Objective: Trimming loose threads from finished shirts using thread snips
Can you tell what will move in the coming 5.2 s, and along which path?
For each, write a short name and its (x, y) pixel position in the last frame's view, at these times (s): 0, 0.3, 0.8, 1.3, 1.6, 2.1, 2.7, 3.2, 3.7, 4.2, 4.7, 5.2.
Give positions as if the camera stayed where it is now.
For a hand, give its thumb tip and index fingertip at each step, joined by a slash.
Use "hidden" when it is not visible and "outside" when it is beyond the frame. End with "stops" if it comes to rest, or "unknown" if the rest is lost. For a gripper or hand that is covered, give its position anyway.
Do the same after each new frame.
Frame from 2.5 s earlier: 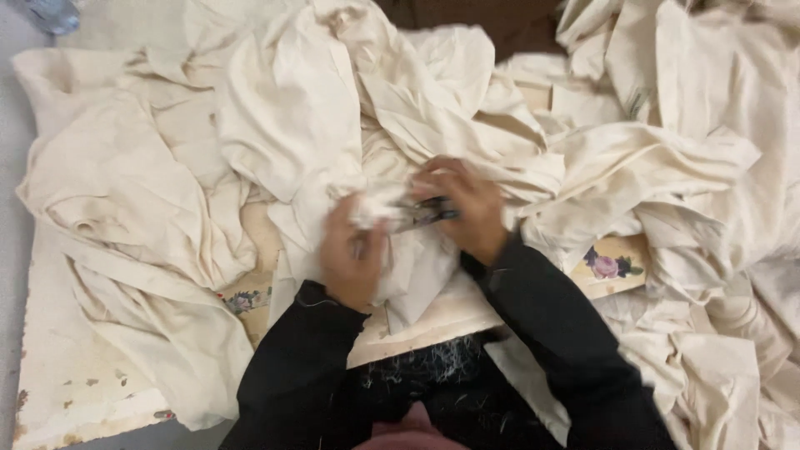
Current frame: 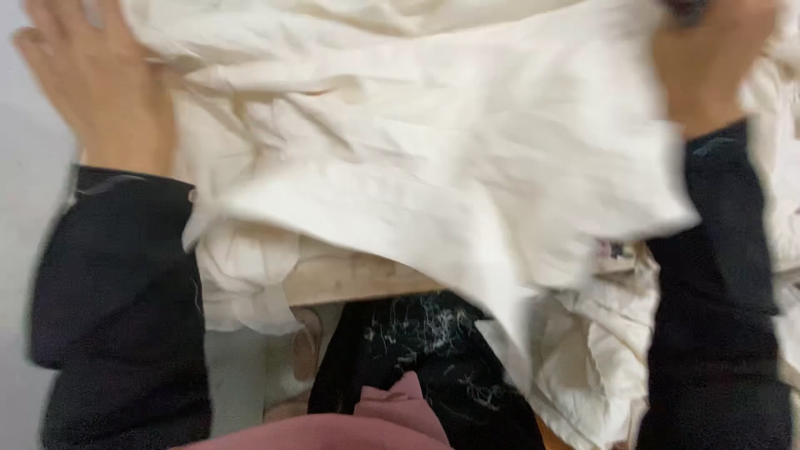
black and teal thread snips: hidden (625, 243) (503, 342) (508, 362) (491, 332) (487, 355) (526, 361) (493, 324) (470, 354) (444, 309) (471, 308) (471, 327)
cream collared shirt: (425, 138) (428, 185) (432, 220) (432, 230) (431, 230) (429, 229) (429, 224) (419, 228) (408, 236) (403, 233) (402, 234) (395, 234)
left hand: (164, 73)/outside (330, 267)/(329, 269) (421, 300)/(423, 288) (410, 312)/(409, 293) (411, 311)/(409, 292) (419, 319)/(419, 306) (434, 326)/(427, 350) (399, 292)/(387, 265) (438, 359)/(433, 332) (442, 347)/(439, 319) (420, 342)/(405, 303) (396, 349)/(357, 320)

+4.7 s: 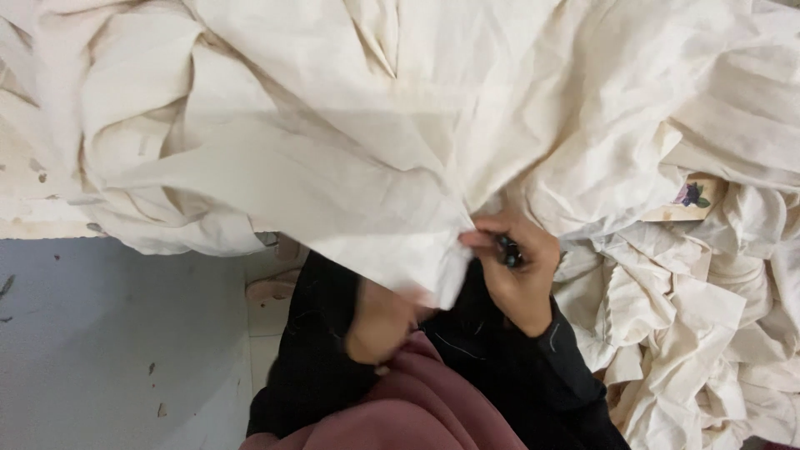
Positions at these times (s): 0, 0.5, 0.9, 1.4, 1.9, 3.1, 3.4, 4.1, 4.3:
black and teal thread snips: (508, 251) (523, 302) (486, 264) (522, 304) (431, 324) (440, 332) (461, 322) (471, 343) (498, 302)
cream collared shirt: (431, 138) (424, 143) (420, 137) (389, 130) (376, 143) (384, 139) (365, 152) (376, 153) (390, 141)
left hand: (432, 284)/(415, 227) (402, 296)/(350, 252) (408, 302)/(396, 306) (384, 319)/(343, 271) (365, 363)/(339, 266) (378, 353)/(370, 280) (337, 353)/(313, 257) (354, 370)/(317, 270) outside/(319, 278)
right hand: (463, 234)/(471, 228) (478, 275)/(477, 265) (441, 260)/(448, 253) (482, 300)/(498, 260) (402, 333)/(388, 301) (433, 342)/(441, 307) (430, 346)/(450, 319) (437, 343)/(454, 320) (445, 292)/(457, 272)

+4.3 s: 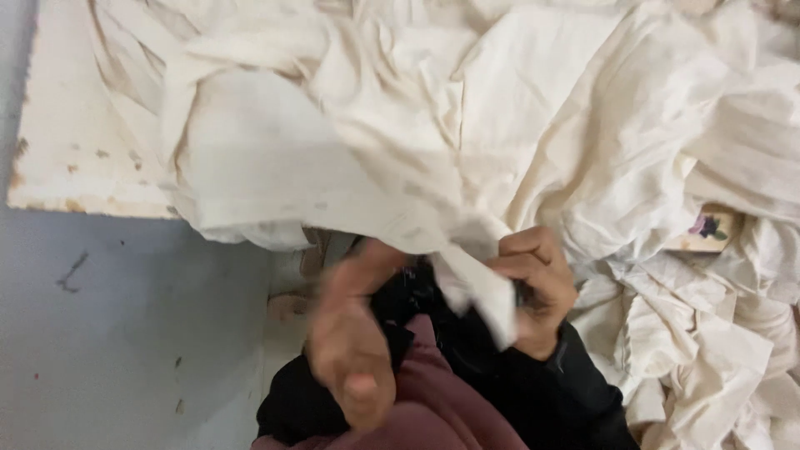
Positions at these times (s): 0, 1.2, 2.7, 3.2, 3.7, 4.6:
black and teal thread snips: (522, 295) (457, 259) (591, 152) (595, 161) (680, 179) (673, 276)
cream collared shirt: (438, 150) (483, 124) (484, 122) (486, 139) (513, 134) (541, 140)
left hand: (361, 383)/(379, 243) outside (280, 105)/(275, 131) (477, 175)/(462, 151) (469, 147)/(451, 147) (602, 263)/(628, 149)
right hand: (475, 282)/(486, 267) (420, 239)/(499, 191) (602, 139)/(581, 125) (606, 138)/(588, 124) (669, 171)/(683, 134) (620, 275)/(624, 253)

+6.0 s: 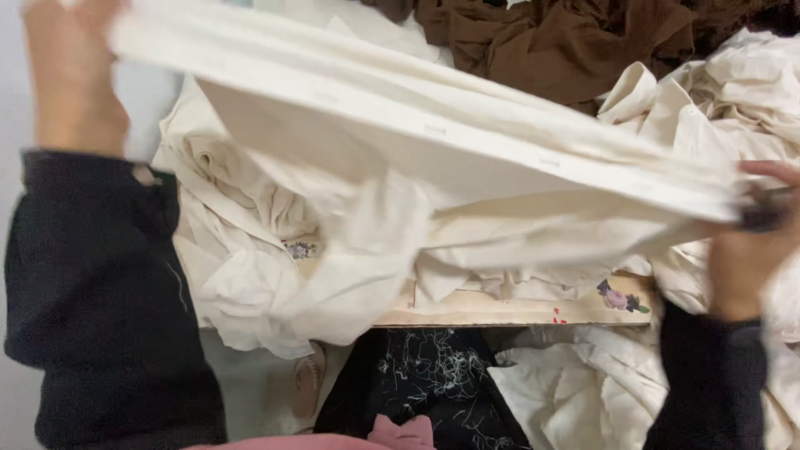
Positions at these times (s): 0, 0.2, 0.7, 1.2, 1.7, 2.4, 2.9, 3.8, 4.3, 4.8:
black and teal thread snips: (758, 210) (752, 222) (741, 245) (734, 261) (555, 242) (537, 237) (779, 252) (715, 212) (671, 185) (620, 191)
cream collared shirt: (431, 181) (449, 220) (458, 242) (445, 242) (447, 217) (452, 213) (456, 192) (469, 249) (445, 190) (449, 223)
right hand: (707, 202)/(725, 192) (753, 224)/(748, 214) (678, 223)/(681, 216) (708, 233)/(715, 229) (519, 252)/(510, 217) (495, 242)/(479, 242) (767, 191)/(767, 169) (633, 245)/(645, 224) (646, 174)/(661, 168) unknown

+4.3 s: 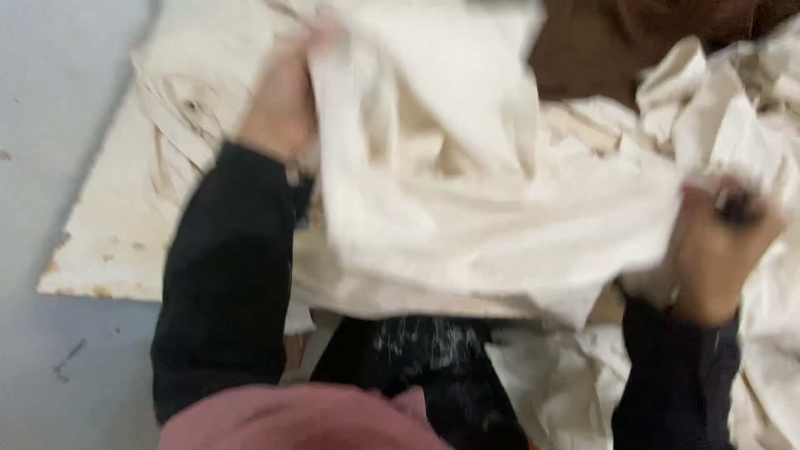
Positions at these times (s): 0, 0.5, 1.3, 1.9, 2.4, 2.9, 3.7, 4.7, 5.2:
black and teal thread snips: (734, 207) (676, 210) (588, 213) (571, 187) (557, 186) (543, 318) (609, 273) (720, 272) (622, 284)
cream collared shirt: (475, 188) (477, 228) (448, 219) (452, 224) (452, 221) (469, 221) (447, 226) (473, 238) (449, 245)
left hand: (351, 63)/(359, 89) (285, 183)/(317, 158) (459, 270)/(485, 264) (348, 296)/(344, 302) (475, 269)/(469, 274) (467, 275)/(469, 282) (264, 200)/(267, 186) (254, 191)/(264, 180) (321, 237)/(290, 210)

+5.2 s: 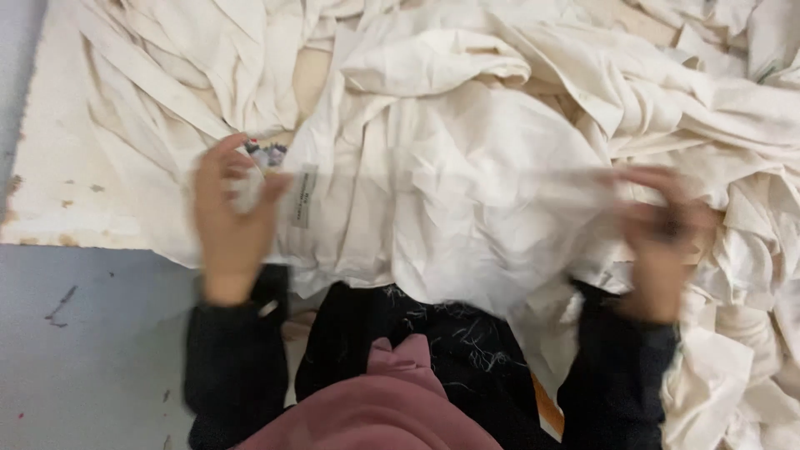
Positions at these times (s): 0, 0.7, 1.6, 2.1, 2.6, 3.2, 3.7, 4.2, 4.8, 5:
black and teal thread snips: (662, 225) (587, 207) (635, 195) (768, 117) outside (509, 242) (454, 365) (488, 352) (481, 286) (461, 277)
cream collared shirt: (450, 181) (423, 177) (405, 204) (416, 209) (558, 149) (554, 172) (560, 191) (514, 188) stops
left hand: (293, 175)/(252, 142) (278, 184)/(294, 140) (174, 225)/(228, 185) outside (292, 149)/(308, 123) (437, 113)/(426, 122) (358, 54)/(354, 95) (451, 259)/(434, 255) (421, 271)/(423, 292) (424, 281)/(424, 297)
right hand: (630, 227)/(629, 185) (540, 204)/(563, 161) (569, 188)/(586, 119) (743, 117)/(758, 112) outside (490, 241)/(483, 234) (427, 350)/(412, 331) (468, 348)/(446, 321) (464, 289)/(481, 267) (448, 283)/(455, 268)

